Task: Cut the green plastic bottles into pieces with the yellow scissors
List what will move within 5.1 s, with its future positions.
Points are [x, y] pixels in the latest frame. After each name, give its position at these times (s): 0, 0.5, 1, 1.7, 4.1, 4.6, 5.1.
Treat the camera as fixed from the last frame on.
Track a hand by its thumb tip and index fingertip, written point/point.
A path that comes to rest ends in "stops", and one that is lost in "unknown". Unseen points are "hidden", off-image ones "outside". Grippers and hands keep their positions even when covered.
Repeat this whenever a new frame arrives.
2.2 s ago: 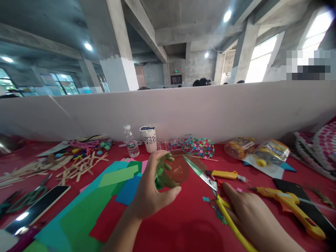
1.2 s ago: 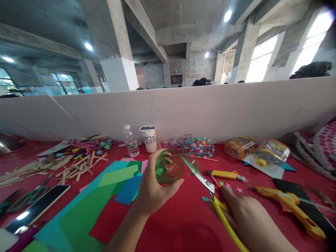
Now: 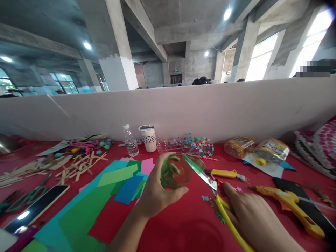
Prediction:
green plastic bottle top: [176, 172] [170, 172] [170, 169] [169, 172] [161, 169] [154, 202] [151, 227]
yellow-handled scissors: [218, 197] [217, 196] [218, 197] [219, 195] [217, 197] [221, 195] [230, 244]
left hand: [186, 188]/[175, 157] [178, 187]/[169, 154] [184, 185]/[172, 156] [178, 192]/[168, 157] [157, 176]/[165, 153] [149, 225]/[164, 183] unknown
right hand: [219, 197]/[222, 197] [214, 195]/[221, 197] [217, 202]/[220, 197] [214, 198]/[224, 199] [217, 199]/[221, 197] [213, 201]/[221, 212] [221, 247]/outside

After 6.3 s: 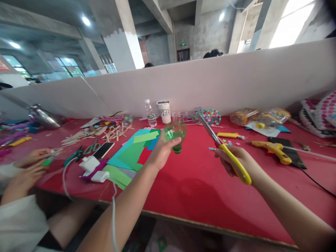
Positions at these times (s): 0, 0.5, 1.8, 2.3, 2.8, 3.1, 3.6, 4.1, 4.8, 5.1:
green plastic bottle top: [176, 135] [189, 129] [190, 115] [185, 131] [184, 140] [185, 142] [187, 142] [183, 142] [187, 140] [189, 142]
yellow-handled scissors: [222, 146] [217, 121] [223, 126] [215, 140] [214, 146] [214, 148] [216, 150] stops
left hand: [182, 136]/[179, 127] [191, 130]/[190, 121] [186, 119]/[193, 106] [183, 138]/[186, 124] [179, 148]/[182, 132] [181, 151]/[185, 134] [183, 150]/[188, 134] [176, 149]/[184, 135] [180, 143]/[186, 134] [184, 144]/[191, 136]
right hand: [214, 149]/[215, 156] [207, 129]/[210, 130] [221, 126]/[223, 129] [219, 142]/[219, 140] [221, 147]/[216, 147] [220, 150]/[217, 150] [223, 151]/[220, 151] [219, 151]/[219, 150] [219, 150]/[217, 145] [221, 151]/[219, 148]

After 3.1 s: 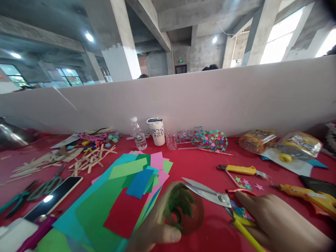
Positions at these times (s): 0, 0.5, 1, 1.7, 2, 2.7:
green plastic bottle top: [184, 209] [189, 212] [181, 206] [187, 206] [192, 214] [180, 198]
yellow-handled scissors: [233, 208] [235, 211] [234, 207] [237, 209] [238, 212] [237, 205]
left hand: [176, 241]/[183, 186] [181, 242]/[189, 188] [167, 237]/[182, 185] [174, 219]/[185, 188] [182, 228]/[195, 192] [164, 185]/[187, 181]
right hand: [243, 215]/[238, 212] [248, 216]/[243, 215] [241, 213]/[242, 213] [243, 215]/[237, 202] [247, 220]/[241, 210] [240, 210]/[241, 210]

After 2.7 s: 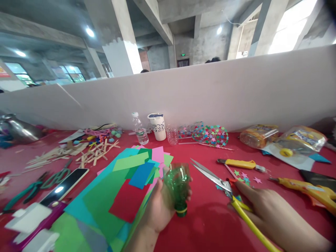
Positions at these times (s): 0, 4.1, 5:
green plastic bottle top: [177, 187] [189, 180] [192, 184]
left hand: [162, 176]/[184, 172] [197, 190]/[184, 167] [197, 200]/[189, 169]

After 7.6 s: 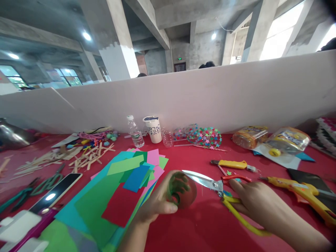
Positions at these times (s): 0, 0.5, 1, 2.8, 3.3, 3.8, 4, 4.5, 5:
green plastic bottle top: [182, 190] [183, 197] [179, 192] [187, 187] [187, 190] [176, 181] [176, 182] [164, 151] [176, 138]
yellow-handled scissors: [225, 192] [225, 195] [226, 193] [225, 191] [225, 190] [226, 189] [227, 188] [228, 184] [232, 181]
left hand: [178, 212]/[183, 174] [181, 227]/[188, 182] [174, 216]/[181, 174] [191, 211]/[184, 171] [189, 212]/[185, 173] [165, 176]/[178, 164] [173, 178]/[178, 165] [166, 152]/[167, 143] [183, 144]/[171, 120]

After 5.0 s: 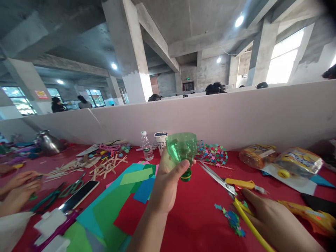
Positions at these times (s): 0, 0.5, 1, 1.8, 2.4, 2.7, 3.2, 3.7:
green plastic bottle top: [182, 153] [184, 153] [184, 151] [184, 151] [181, 151] [181, 149] [181, 157] [183, 190]
yellow-handled scissors: [236, 199] [235, 199] [235, 199] [234, 201] [234, 201] [234, 201] [237, 199] [226, 211]
left hand: [187, 158]/[179, 139] [185, 157]/[185, 146] [197, 160]/[182, 143] [194, 158]/[176, 142] [191, 157]/[179, 143] [191, 156]/[180, 138] [195, 167]/[178, 151] [186, 193]/[174, 183]
right hand: [241, 205]/[238, 197] [239, 204]/[237, 197] [238, 206]/[236, 197] [239, 209]/[237, 200] [236, 203]/[236, 196] [239, 206]/[237, 198] [237, 199]/[239, 198] [229, 216]/[229, 214]

